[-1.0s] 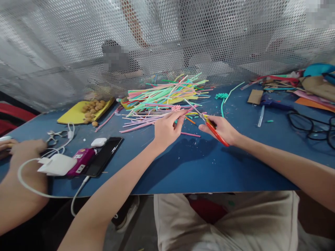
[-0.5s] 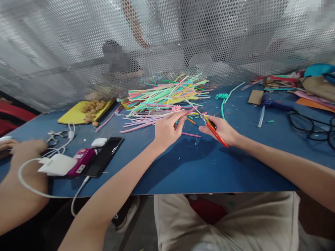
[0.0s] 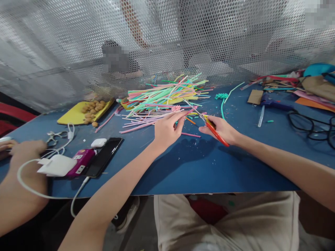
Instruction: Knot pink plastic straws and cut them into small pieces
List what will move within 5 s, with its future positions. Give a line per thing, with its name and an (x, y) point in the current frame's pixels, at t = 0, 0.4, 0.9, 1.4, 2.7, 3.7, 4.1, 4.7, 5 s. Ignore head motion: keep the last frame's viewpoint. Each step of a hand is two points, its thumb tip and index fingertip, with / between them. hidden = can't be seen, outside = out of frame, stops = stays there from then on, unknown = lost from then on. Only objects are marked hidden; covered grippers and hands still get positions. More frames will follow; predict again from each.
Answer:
red and yellow scissors: (206, 121) (206, 122) (206, 121) (209, 119) (216, 112) (226, 112) stops
short pink straw piece: (191, 110) (190, 111) (191, 111) (189, 113) (164, 110) (184, 125) (192, 121) hidden hidden
pink knotted straw cluster: (176, 108) (176, 108) (176, 108) (176, 108) (176, 108) (201, 125) (200, 122) stops
left hand: (184, 118)/(188, 112) (184, 118)/(187, 112) (185, 119)/(188, 113) (185, 118)/(184, 118) (164, 113)/(165, 114) (179, 129)/(180, 131) (188, 123)/(191, 120) (190, 125)/(193, 118) (190, 125)/(195, 115)
right hand: (201, 131)/(210, 128) (201, 131)/(209, 129) (200, 131)/(210, 129) (206, 127)/(216, 130) (215, 113)/(215, 110) (202, 130)/(197, 125) (201, 129)/(202, 122) (202, 128)/(205, 120) (203, 127)/(208, 119)

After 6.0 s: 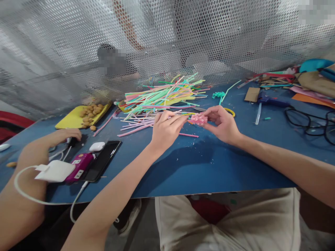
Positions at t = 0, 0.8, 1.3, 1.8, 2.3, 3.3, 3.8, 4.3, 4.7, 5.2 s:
long pink straw: (186, 135) (186, 135) (186, 135) (191, 135) (192, 136) (194, 123) (195, 123) (192, 125) (195, 125) (196, 120)
short pink straw piece: hidden hidden (201, 133) (202, 137) (194, 140) stops
pink knotted straw cluster: (198, 120) (176, 118) stops
left hand: (184, 123)/(189, 117) (174, 116)/(176, 114) (192, 134)/(193, 131) (192, 136)/(191, 135) (190, 134)/(190, 133) (194, 127)/(195, 124) (195, 129)/(196, 125) (194, 129)/(194, 127) (194, 129)/(193, 129) (187, 127)/(187, 126)
right hand: (201, 125)/(206, 116) (203, 125)/(204, 127) (203, 131)/(196, 125) (202, 131)/(196, 119) (203, 130)/(196, 125) (202, 126)/(200, 124) (202, 127)/(201, 116) (198, 128)/(196, 127) (200, 128)/(200, 128) (211, 117)/(210, 117)

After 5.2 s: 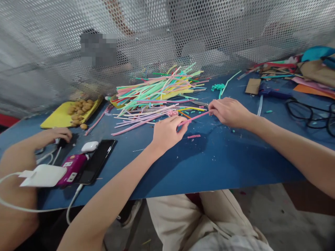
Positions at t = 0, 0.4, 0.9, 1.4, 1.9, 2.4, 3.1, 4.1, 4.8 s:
long pink straw: (198, 116) (198, 119) (192, 125) (195, 121) (194, 125) (196, 126) (198, 127) (204, 123) (212, 120)
left hand: (187, 123)/(186, 122) (185, 125)/(186, 126) (188, 131)/(190, 129) (188, 127)/(187, 126) (191, 127)/(190, 127) (191, 128)/(193, 125) (192, 128)/(192, 128) (179, 119)/(180, 119) (194, 131)/(194, 131)
right hand: (212, 111)/(211, 112) (211, 115)/(212, 115) (195, 136)/(188, 126) (200, 123)/(191, 120) (197, 126)/(192, 128) (198, 127)/(194, 129) (200, 128)/(196, 131) (201, 127)/(197, 129) (199, 131)/(197, 133)

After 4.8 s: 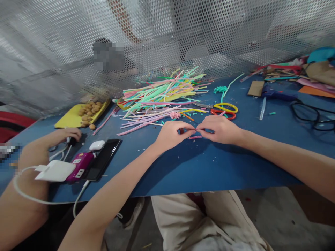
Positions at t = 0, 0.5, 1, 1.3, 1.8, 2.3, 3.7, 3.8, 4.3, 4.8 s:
long pink straw: (212, 121) (208, 122) (207, 124) (203, 126) (205, 125) (204, 124) (211, 106) (212, 106) (210, 105) (212, 107)
left hand: (195, 132)/(195, 132) (185, 119)/(182, 121) (141, 99)/(138, 101) (186, 128)/(186, 126) (195, 133)/(193, 132) (196, 131)/(192, 132) (195, 125)/(195, 130) (195, 125)/(195, 130) (199, 128)/(195, 130) (198, 128)/(194, 129)
right hand: (200, 132)/(198, 134) (202, 128)/(198, 130) (201, 129)/(197, 131) (200, 131)/(197, 132) (199, 132)/(196, 133) (199, 131)/(195, 132) (196, 124)/(196, 125) stops

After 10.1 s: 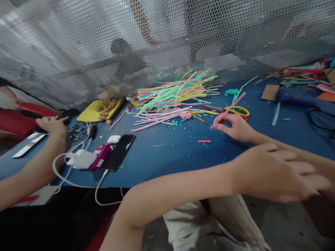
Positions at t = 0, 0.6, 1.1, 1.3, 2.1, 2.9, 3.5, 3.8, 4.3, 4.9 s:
long pink straw: (229, 109) (230, 106) (228, 108) (231, 107) (223, 110) (222, 110) (220, 106) (220, 106) (207, 100) (196, 95)
left hand: (300, 185)/(293, 181) (212, 111)/(210, 114) (213, 127)/(212, 131) (211, 126)/(209, 130) (209, 126)/(208, 131) (207, 129)/(205, 131) (207, 124)/(209, 126) (210, 127)/(210, 131) (203, 120)/(203, 123) (196, 114)/(195, 118)
right hand: (215, 127)/(214, 127) (215, 121)/(214, 122) (211, 125)/(211, 124) (214, 121)/(214, 122) (210, 124)/(209, 125) (209, 127)/(210, 128) (210, 124)/(210, 127) (210, 125)/(209, 127) (230, 115)/(228, 110) (228, 113)/(237, 114)

